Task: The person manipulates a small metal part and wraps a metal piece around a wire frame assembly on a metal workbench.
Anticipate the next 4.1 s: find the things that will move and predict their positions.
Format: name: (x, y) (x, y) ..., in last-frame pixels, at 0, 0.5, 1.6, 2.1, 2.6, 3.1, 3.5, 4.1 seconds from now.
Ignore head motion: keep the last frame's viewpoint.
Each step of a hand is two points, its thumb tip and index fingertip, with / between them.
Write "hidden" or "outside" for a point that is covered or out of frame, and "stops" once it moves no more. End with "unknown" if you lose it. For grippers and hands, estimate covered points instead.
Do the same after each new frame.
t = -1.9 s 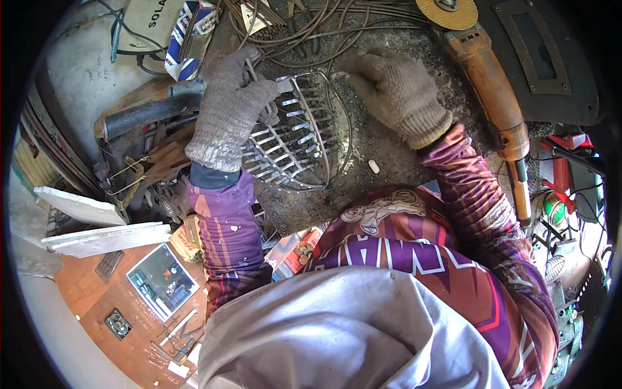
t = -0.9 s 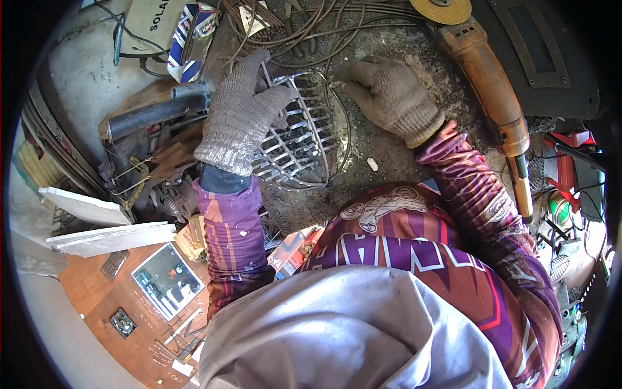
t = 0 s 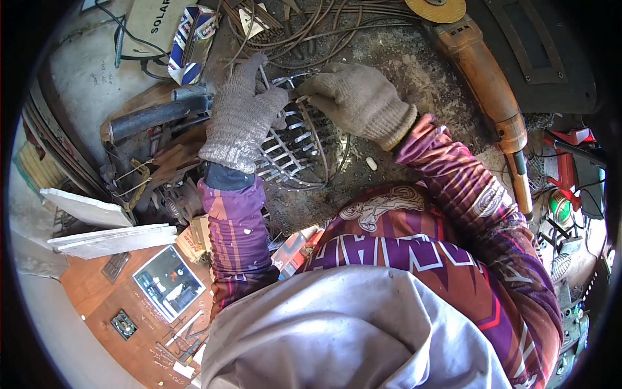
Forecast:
small flat metal strip: (292, 94) (289, 97) (296, 105) (296, 105) (299, 116) (302, 117) (301, 118) (306, 132)
small thin metal scribing piece: (301, 98) hidden (323, 103) (306, 108) (336, 85) (325, 114) (306, 121) (344, 106)
left hand: (283, 95)/(263, 62) (281, 94)/(263, 63) (298, 106)/(272, 71) (291, 106)/(271, 70) (297, 113)/(272, 78) (300, 117)/(277, 83) (294, 118)/(275, 81) (302, 132)/(283, 94)
right hand: (312, 100)/(305, 91) (327, 84)/(321, 74) (334, 104)/(330, 94) (317, 108)/(308, 101) (347, 90)/(340, 77) (337, 118)/(331, 107) (322, 126)/(312, 115) (354, 111)/(348, 98)

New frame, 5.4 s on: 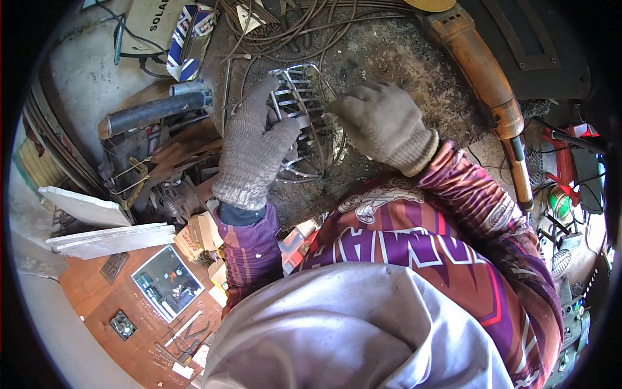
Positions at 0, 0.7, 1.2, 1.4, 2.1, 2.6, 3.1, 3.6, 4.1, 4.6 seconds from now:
small flat metal strip: (302, 122) (306, 130) (308, 130) (307, 130) (312, 141) (313, 139) (313, 160) (316, 149) stops
small thin metal scribing piece: (328, 115) (326, 132) (315, 135) (329, 133) (335, 141) (319, 145) (354, 145) (343, 151) (329, 154) (338, 154)
left hand: (297, 123)/(278, 88) (304, 133)/(281, 93) (305, 132)/(283, 93) (305, 132)/(284, 94) (301, 141)/(284, 101) (302, 140)/(285, 98) (301, 164)/(287, 118) (308, 151)/(291, 109) (309, 149)/(291, 107) (302, 151)/(289, 108)
right hand: (347, 123)/(338, 108) (342, 139)/(335, 124) (332, 143)/(324, 128) (344, 138)/(337, 125) (351, 149)/(343, 134) (337, 153)/(325, 139) (365, 153)/(359, 138) (358, 159)/(351, 146) (344, 163)/(337, 149) (350, 162)/(346, 146)

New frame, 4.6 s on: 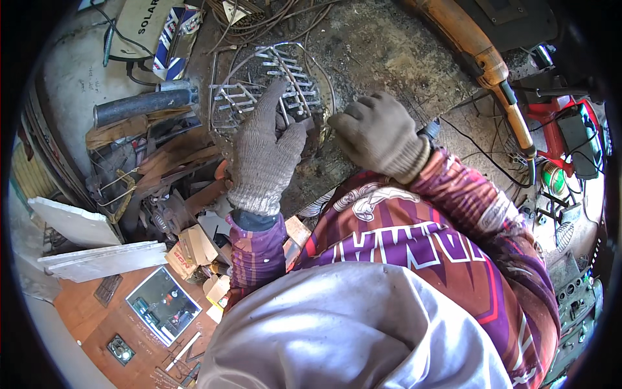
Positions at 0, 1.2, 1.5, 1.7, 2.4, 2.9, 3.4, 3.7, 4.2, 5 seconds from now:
small flat metal strip: (307, 124) (313, 132) (313, 132) (312, 132) (284, 193) (300, 189) hidden hidden hidden hidden
small thin metal scribing piece: (330, 129) (326, 138) (320, 136) (320, 137) (365, 106) (366, 93) stops
white chalk piece: hidden hidden hidden hidden (360, 122) (360, 122) (354, 118) (296, 40) (283, 51) (288, 52)
left hand: (293, 126)/(277, 84) (305, 133)/(289, 92) (304, 134)/(290, 93) (304, 133)/(291, 92) (276, 196)/(266, 156) (292, 188)/(278, 159) (280, 181)/(260, 168) (233, 156)/(218, 162) (235, 152)/(228, 157) (230, 150)/(225, 154)
right hand: (343, 136)/(337, 121) (338, 147)/(329, 128) (336, 147)/(326, 128) (337, 146)/(325, 127) (376, 115)/(375, 102) (378, 107)/(377, 93) (360, 119)/(351, 105) (302, 43)/(300, 34) (287, 55)/(288, 49) (295, 54)/(296, 44)

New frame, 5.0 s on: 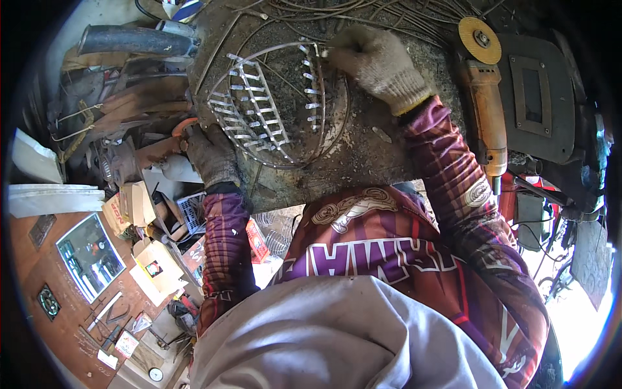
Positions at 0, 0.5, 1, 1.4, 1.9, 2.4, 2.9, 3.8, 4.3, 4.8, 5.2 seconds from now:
white chalk piece: (325, 53) (318, 52) (332, 58) (321, 64) (326, 61) (335, 62) (339, 63) (331, 64) (318, 66) (321, 64) (342, 65)
right hand: (330, 59)/(333, 47) (322, 57)/(327, 47) (335, 62)/(339, 54) (325, 69)/(328, 61) (330, 65)/(332, 59) (334, 67)/(335, 66) (343, 66)/(342, 61) (333, 68)/(335, 64) (324, 69)/(325, 63) (329, 69)/(331, 61) (346, 68)/(345, 61)

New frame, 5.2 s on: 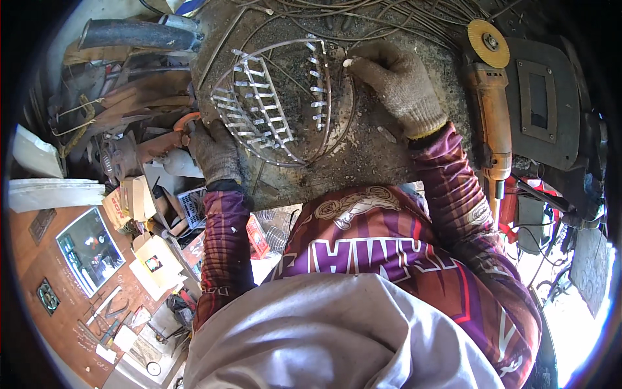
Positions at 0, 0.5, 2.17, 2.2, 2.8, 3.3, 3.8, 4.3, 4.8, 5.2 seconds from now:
white chalk piece: (348, 63) (330, 75) (327, 89) (326, 89) (329, 88) (343, 92) (329, 104) (331, 105) (342, 106) (333, 119)
right hand: (352, 66)/(351, 59) (334, 79)/(336, 70) (332, 92)/(335, 84) (331, 92)/(335, 84) (334, 93)/(337, 85) (346, 96)/(348, 88) (333, 109)/(337, 101) (336, 110)/(339, 102) (348, 111)/(348, 101) (337, 123)/(340, 113)

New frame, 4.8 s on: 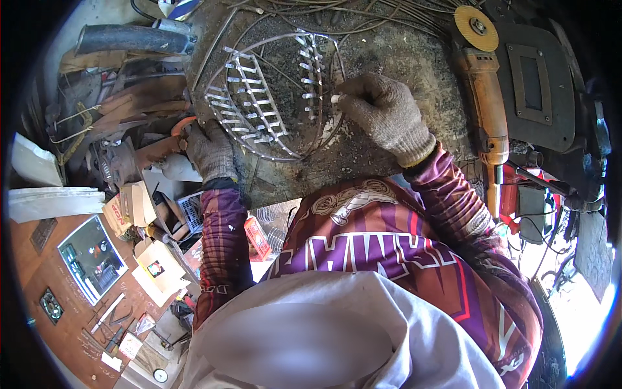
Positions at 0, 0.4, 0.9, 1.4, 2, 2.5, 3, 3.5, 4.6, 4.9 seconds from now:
white chalk piece: (335, 98) (327, 111) (335, 109) (337, 109) (321, 122) (320, 122) (328, 128) (319, 132) (345, 125) (352, 94)
right hand: (341, 103)/(341, 94) (331, 115)/(334, 105) (337, 112)/(338, 104) (341, 113)/(340, 105) (329, 128)/(327, 115) (330, 125)/(327, 115) (337, 133)/(334, 123) (328, 136)/(326, 124) (350, 133)/(352, 122) (355, 98)/(358, 92)

